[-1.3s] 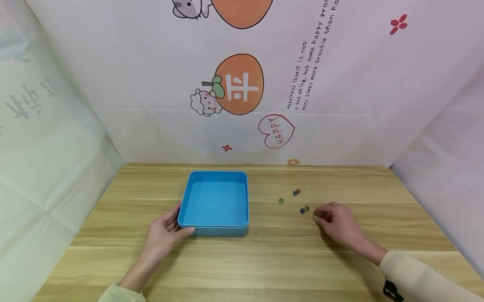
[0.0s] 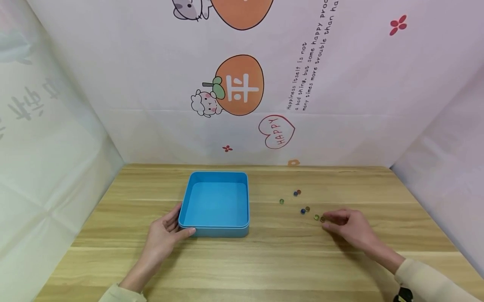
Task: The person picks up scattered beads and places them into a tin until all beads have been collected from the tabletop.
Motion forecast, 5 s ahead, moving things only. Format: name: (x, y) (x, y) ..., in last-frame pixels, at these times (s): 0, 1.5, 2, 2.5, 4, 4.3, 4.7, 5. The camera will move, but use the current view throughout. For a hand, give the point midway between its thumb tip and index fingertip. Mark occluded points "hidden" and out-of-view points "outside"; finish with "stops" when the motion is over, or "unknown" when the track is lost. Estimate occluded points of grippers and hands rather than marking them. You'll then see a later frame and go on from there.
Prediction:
brown glass bead: (322, 219) (322, 219) (317, 210) (296, 199) (227, 184) (215, 192) (209, 194) (207, 194)
right hand: (327, 221) (327, 221) (321, 211) (302, 199) (235, 186) (224, 193) (218, 194) (215, 195)

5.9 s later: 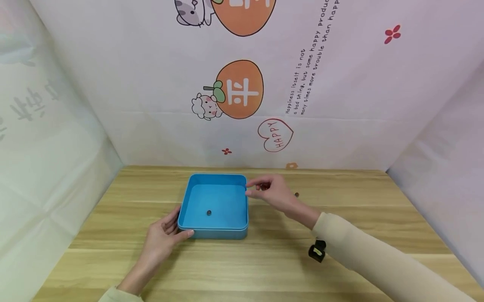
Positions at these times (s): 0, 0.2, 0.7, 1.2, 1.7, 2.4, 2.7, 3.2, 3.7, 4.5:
right hand: (251, 190) (267, 195) (304, 202) (320, 212) (320, 216) (319, 220) (319, 221) (319, 221) (319, 221) (317, 213)

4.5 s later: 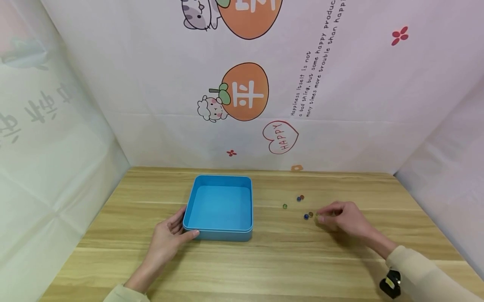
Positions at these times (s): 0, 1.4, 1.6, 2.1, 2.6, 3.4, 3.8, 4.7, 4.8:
yellow-green glass bead: (317, 216) (258, 191) (250, 189) (227, 191) (217, 196) (221, 212) stops
right hand: (322, 216) (264, 191) (255, 190) (233, 193) (222, 198) (237, 191) (266, 193) (316, 208) (316, 208)

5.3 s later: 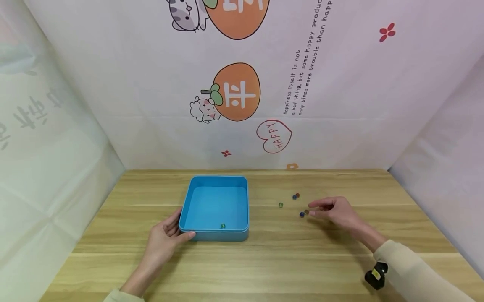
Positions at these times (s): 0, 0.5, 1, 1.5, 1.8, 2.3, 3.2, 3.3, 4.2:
olive glass bead: (306, 212) (306, 212) (306, 211) (305, 212) (305, 211) (306, 212) (304, 199) (302, 197) (270, 185)
right hand: (314, 209) (312, 211) (312, 212) (311, 213) (311, 213) (313, 212) (310, 199) (308, 198) (279, 186)

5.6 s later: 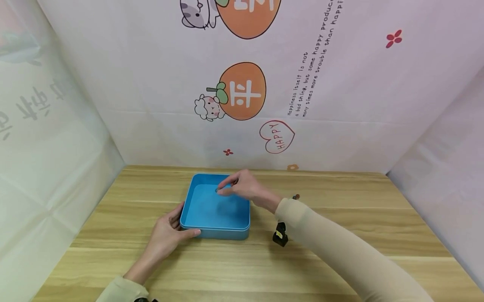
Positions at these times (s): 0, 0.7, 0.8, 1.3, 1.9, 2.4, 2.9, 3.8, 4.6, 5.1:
olive glass bead: (217, 190) (209, 196) (217, 208) (217, 208) (217, 208) (217, 208) (217, 208) hidden hidden hidden
right hand: (223, 192) (216, 195) (217, 194) (247, 190) (289, 201) (309, 206) (312, 209) (310, 211) (309, 212) (307, 214)

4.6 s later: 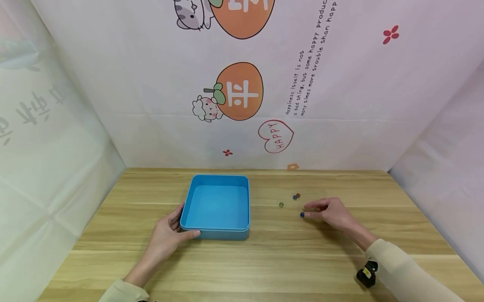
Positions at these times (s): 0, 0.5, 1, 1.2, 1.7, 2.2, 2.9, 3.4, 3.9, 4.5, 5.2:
dark blue glass bead: (302, 215) (302, 214) (302, 215) (302, 214) (302, 213) (296, 206) (289, 195) (278, 186) (259, 178) (237, 177) (218, 188)
right hand: (309, 212) (307, 214) (307, 215) (307, 215) (307, 213) (301, 207) (294, 196) (285, 187) (265, 180) (242, 179) (224, 189)

